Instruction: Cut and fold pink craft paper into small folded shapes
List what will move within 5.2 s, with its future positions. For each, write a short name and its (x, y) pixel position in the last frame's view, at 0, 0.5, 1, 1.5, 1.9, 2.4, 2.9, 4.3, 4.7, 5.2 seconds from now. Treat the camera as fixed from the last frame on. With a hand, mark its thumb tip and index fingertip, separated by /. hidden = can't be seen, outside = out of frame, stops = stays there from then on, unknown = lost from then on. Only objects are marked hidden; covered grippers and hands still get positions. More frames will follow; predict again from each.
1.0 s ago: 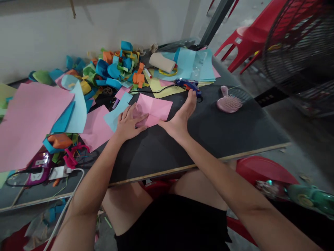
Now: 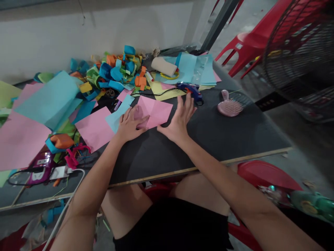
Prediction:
folded pink paper: (153, 112) (153, 113) (151, 112) (153, 112) (153, 112) (142, 110) (144, 110) (147, 112) stops
left hand: (147, 128)/(147, 117) (146, 128)/(147, 117) (147, 128)/(148, 116) (145, 128)/(147, 117) (145, 128)/(147, 117) (133, 125)/(142, 121) (133, 124)/(141, 123) (148, 126)/(146, 120) (148, 128)/(148, 120) (148, 129)/(151, 125)
right hand: (159, 124)/(178, 97) (157, 123)/(177, 97) (151, 126)/(168, 98) (157, 122)/(177, 96) (164, 119)/(181, 95) (163, 121)/(153, 119) (157, 120)/(153, 123) (153, 116)/(152, 105) (153, 116)/(151, 106) (152, 116)/(150, 113)

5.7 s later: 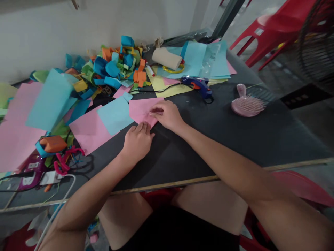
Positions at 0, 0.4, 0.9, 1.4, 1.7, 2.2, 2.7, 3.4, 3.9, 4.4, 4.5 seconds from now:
left hand: (153, 134)/(151, 127) (154, 134)/(151, 126) (161, 143)/(149, 126) stops
right hand: (149, 114)/(149, 113) (149, 113)/(148, 114) (149, 113)/(149, 114) (149, 124)/(147, 100) (159, 115)/(167, 84) (151, 124)/(153, 93) (154, 122)/(161, 87) (157, 119)/(165, 85) (160, 114)/(169, 82) (155, 120)/(162, 86) (156, 121)/(162, 86)

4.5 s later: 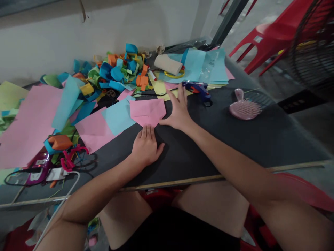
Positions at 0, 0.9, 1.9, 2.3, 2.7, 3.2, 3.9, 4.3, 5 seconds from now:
left hand: (163, 143)/(152, 127) (163, 143)/(153, 127) (162, 143)/(152, 127) (155, 134)/(155, 125) (150, 132)/(153, 128) (152, 132)/(153, 130) (147, 125)/(148, 120) (145, 124)/(146, 118) (138, 119)/(140, 112)
right hand: (158, 122)/(164, 89) (159, 119)/(166, 86) (156, 123)/(163, 88) (158, 115)/(173, 82) (157, 119)/(167, 83) (154, 124)/(162, 89) (152, 120)/(151, 121) (153, 121)/(147, 116) (151, 126)/(148, 120)

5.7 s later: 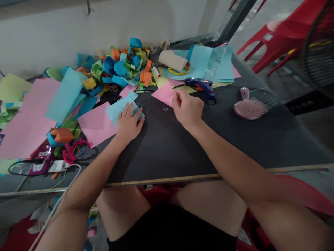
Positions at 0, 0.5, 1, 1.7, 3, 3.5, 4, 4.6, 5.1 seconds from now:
folded pink paper: (164, 95) (159, 97) (160, 97) (163, 95) (167, 93) (158, 101) (161, 99) (161, 100) (155, 110)
clear tape scrap: hidden hidden hidden (144, 101) (136, 102) (137, 96) (133, 99) (127, 102) (126, 92)
left hand: (143, 118)/(142, 109) (139, 114)/(139, 111) (139, 110)/(140, 113) (141, 99)/(143, 101) (131, 87)/(132, 91) (142, 101)/(136, 96) unknown
right hand: (176, 94)/(174, 94) (170, 97)/(167, 97) (169, 97)/(166, 97) (173, 95)/(169, 96) (178, 92)/(176, 90) (170, 100)/(167, 101) (173, 98)/(171, 97) (172, 98)/(170, 98) (158, 115)/(157, 117)

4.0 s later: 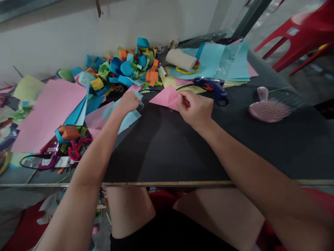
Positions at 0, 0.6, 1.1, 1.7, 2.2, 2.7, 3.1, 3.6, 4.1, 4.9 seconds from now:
folded pink paper: (166, 98) (166, 99) (159, 109) (122, 127) (122, 127) (122, 127) (122, 127) (122, 127) (133, 118) (153, 110)
clear tape scrap: (138, 98) (132, 102) (131, 91) (164, 104) (157, 103) (157, 111) (157, 114) hidden hidden hidden
right hand: (179, 97)/(177, 96) (178, 98)/(176, 97) (163, 114)/(162, 117) (161, 103)/(158, 105) (156, 109)/(157, 99) (157, 114)/(159, 117) (155, 121)/(155, 123) (193, 80)/(201, 57) (156, 134)/(148, 126) (168, 120)/(162, 124)

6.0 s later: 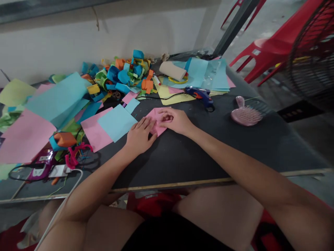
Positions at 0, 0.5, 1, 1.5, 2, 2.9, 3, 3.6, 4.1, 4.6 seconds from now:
folded pink paper: (158, 120) (158, 114) (157, 115) (156, 115) (155, 115) (157, 114) (156, 113) (155, 114) (155, 114) (157, 115)
left hand: (156, 133)/(156, 120) (154, 129)/(152, 118) (154, 129)/(153, 117) (150, 129)/(157, 130) (154, 135)/(158, 134) (156, 130)/(155, 124) (157, 131)/(154, 124) (156, 131)/(155, 126) (158, 133)/(158, 130) (160, 136)/(159, 131)
right hand: (158, 125)/(157, 114) (157, 124)/(154, 121) (157, 124)/(154, 120) (157, 124)/(155, 120) (157, 124)/(155, 119) (156, 123)/(154, 119) (156, 123)/(154, 119) (156, 121)/(155, 118) (156, 121)/(155, 118) (164, 116)/(175, 92)

